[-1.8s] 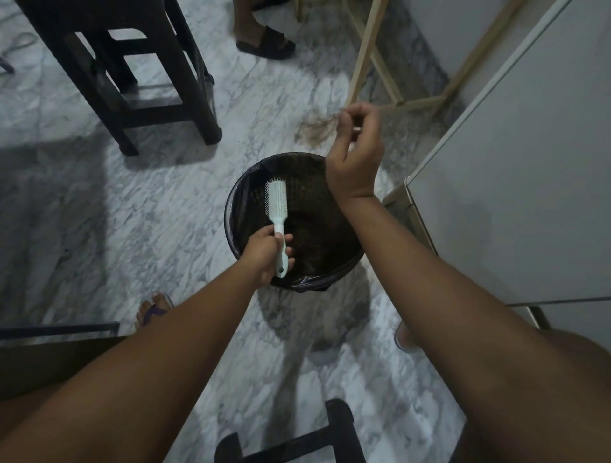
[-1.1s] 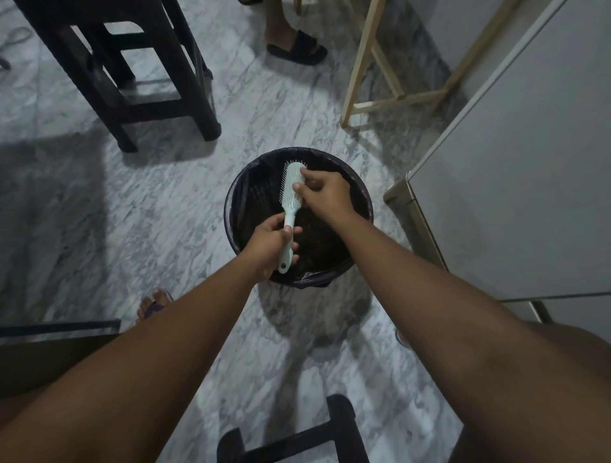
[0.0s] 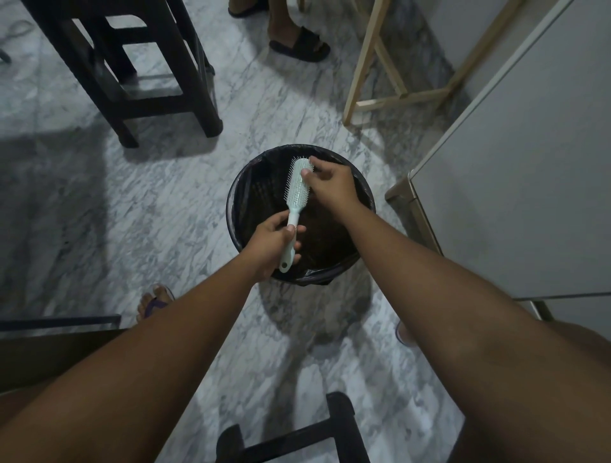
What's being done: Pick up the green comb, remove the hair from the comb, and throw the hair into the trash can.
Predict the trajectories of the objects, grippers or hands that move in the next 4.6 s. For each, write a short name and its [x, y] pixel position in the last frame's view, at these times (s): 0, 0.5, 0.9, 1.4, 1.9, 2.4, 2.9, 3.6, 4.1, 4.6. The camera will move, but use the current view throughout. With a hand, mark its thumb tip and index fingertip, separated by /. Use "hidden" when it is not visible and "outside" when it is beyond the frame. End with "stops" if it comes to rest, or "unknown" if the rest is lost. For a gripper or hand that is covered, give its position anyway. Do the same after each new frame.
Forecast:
left hand: [292, 227]/[293, 214] [292, 225]/[292, 212] [288, 225]/[287, 212] [288, 224]/[287, 211] [294, 227]/[293, 214] [286, 229]/[285, 216] [294, 227]/[295, 213] [287, 233]/[295, 224] [292, 234]/[300, 223] [291, 239]/[299, 226]
right hand: [302, 174]/[311, 164] [329, 170]/[325, 174] [337, 150]/[334, 155] [329, 174]/[324, 167] [294, 175]/[319, 162] [313, 160]/[310, 161] [290, 189]/[301, 205] [314, 158]/[307, 152] [296, 180]/[297, 178] [301, 155]/[316, 153]

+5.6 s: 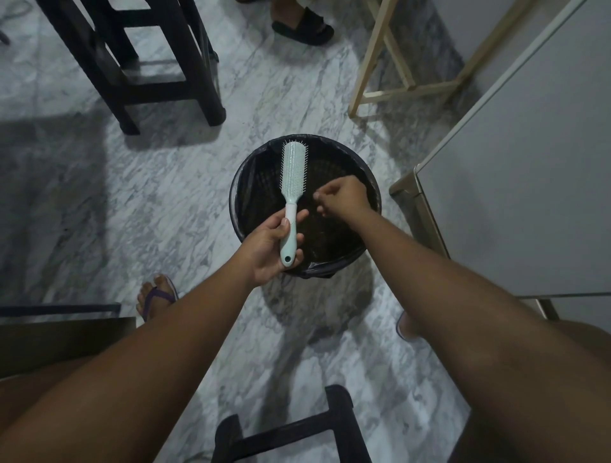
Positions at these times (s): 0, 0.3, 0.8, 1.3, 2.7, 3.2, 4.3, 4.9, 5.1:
pale green hairbrush comb: [291, 201] [298, 208] [299, 213] [297, 215] [291, 210] [298, 216] [300, 209] [294, 208] [294, 202]
left hand: [292, 223]/[300, 209] [297, 229]/[306, 216] [297, 232]/[307, 220] [292, 234]/[301, 223] [288, 229]/[297, 218] [293, 233]/[301, 223] [297, 227]/[307, 217] [293, 222]/[301, 212] [292, 218]/[300, 207]
right hand: [319, 195]/[319, 197] [310, 149]/[308, 157] [314, 152]/[317, 156] [332, 118]/[331, 125] [298, 165]/[315, 169] [309, 176]/[316, 183] [319, 160]/[315, 169] [298, 173]/[304, 166] [319, 156]/[313, 160]

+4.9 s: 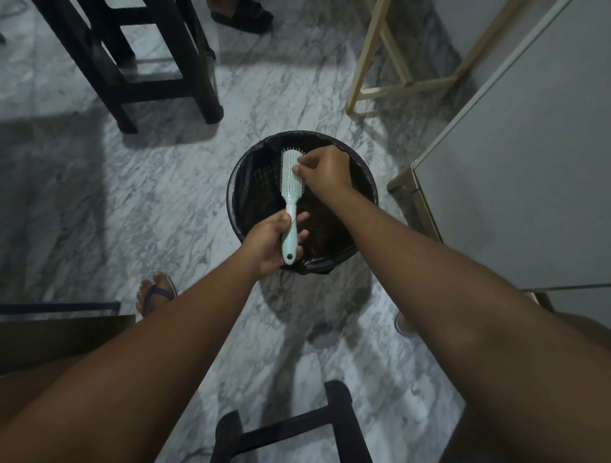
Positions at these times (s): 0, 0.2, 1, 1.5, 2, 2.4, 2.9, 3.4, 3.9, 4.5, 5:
left hand: [290, 218]/[298, 208] [289, 213]/[297, 203] [287, 220]/[296, 212] [298, 220]/[306, 207] [301, 223]/[306, 209] [297, 230]/[304, 216] [294, 230]/[302, 217] [289, 220]/[298, 209] [294, 213]/[304, 206] [291, 216]/[301, 207] [298, 214]/[307, 204]
right hand: [295, 169]/[301, 162] [315, 152]/[310, 156] [323, 141]/[317, 158] [306, 164]/[311, 172] [285, 184]/[311, 148] [317, 140]/[319, 155] [303, 164]/[307, 171] [289, 187]/[299, 190] [331, 147]/[322, 160] [320, 146]/[316, 150] [298, 166]/[304, 172]

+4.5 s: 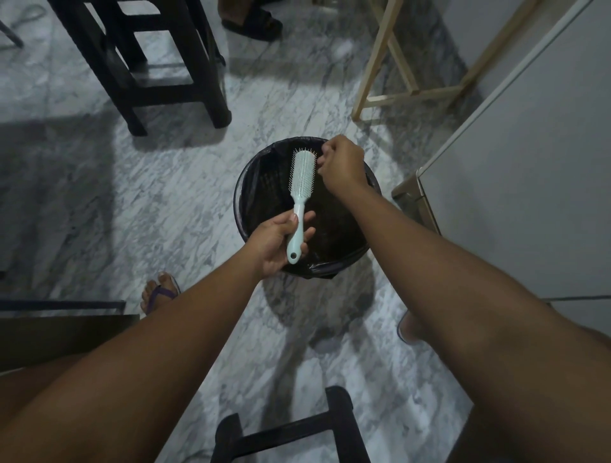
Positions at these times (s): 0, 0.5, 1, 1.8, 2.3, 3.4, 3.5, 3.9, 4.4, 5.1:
pale green hairbrush comb: [300, 204] [305, 205] [299, 207] [295, 214] [303, 218] [299, 209] [299, 210] [295, 208] [295, 206] [299, 210]
left hand: [297, 220]/[306, 211] [303, 219]/[313, 209] [298, 222]/[308, 211] [293, 231]/[302, 219] [300, 239]/[308, 224] [299, 227]/[308, 214] [298, 228]/[307, 216] [294, 223]/[303, 213] [294, 221]/[302, 212] [298, 227]/[307, 216]
right hand: [327, 152]/[323, 156] [305, 171]/[310, 177] [299, 182]/[315, 192] [310, 170]/[313, 184] [304, 157]/[307, 161] [306, 172]/[307, 183] [307, 174]/[311, 183] [314, 174]/[312, 185] [329, 156]/[320, 162] [323, 157]/[319, 161]

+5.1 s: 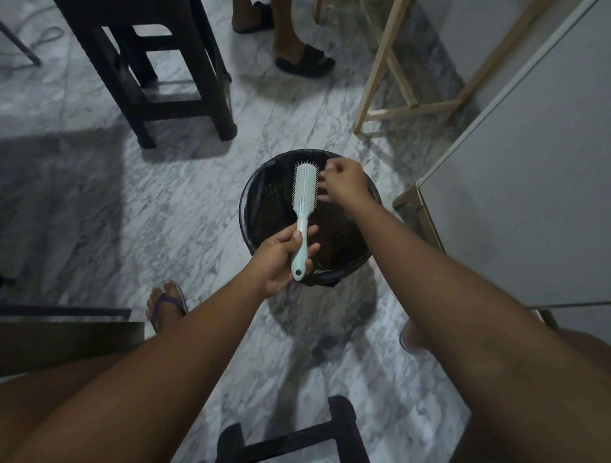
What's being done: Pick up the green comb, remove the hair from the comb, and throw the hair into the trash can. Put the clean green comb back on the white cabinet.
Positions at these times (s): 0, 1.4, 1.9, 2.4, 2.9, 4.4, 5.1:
pale green hairbrush comb: [303, 219] [305, 216] [304, 217] [313, 210] [322, 203] hidden hidden
left hand: [302, 235]/[310, 224] [300, 230]/[310, 221] [300, 228]/[311, 220] [314, 227]/[323, 216] [321, 222]/[326, 208] unknown
right hand: [325, 168]/[321, 172] [328, 174]/[323, 181] [308, 172]/[323, 171] [318, 173]/[326, 173] [326, 166]/[329, 162] unknown

